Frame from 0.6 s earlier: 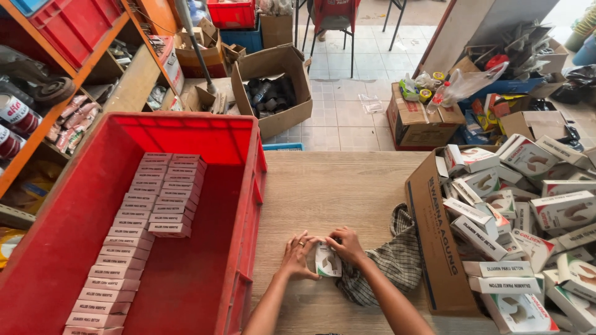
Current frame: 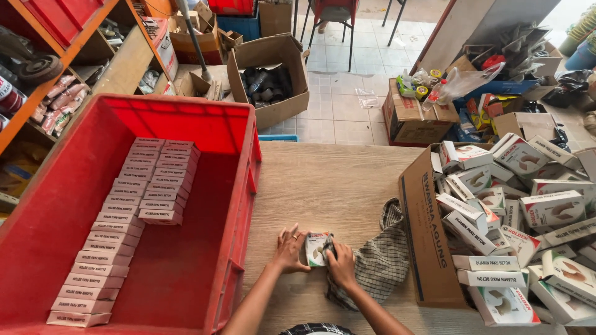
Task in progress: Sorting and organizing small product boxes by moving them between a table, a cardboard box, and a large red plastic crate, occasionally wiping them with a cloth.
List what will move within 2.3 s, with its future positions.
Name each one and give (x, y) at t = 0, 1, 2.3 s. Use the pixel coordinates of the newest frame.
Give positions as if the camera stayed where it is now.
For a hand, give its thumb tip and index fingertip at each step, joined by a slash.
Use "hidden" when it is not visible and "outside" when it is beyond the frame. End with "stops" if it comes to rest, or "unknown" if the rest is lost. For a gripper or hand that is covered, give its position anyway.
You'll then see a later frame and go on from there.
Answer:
small white product box: (319, 249) (317, 249) (304, 254)
left hand: (311, 272)/(310, 231) (316, 254)/(309, 239) (314, 265)/(302, 238)
right hand: (327, 251)/(330, 239) (330, 252)/(335, 236) (303, 242)/(305, 239)

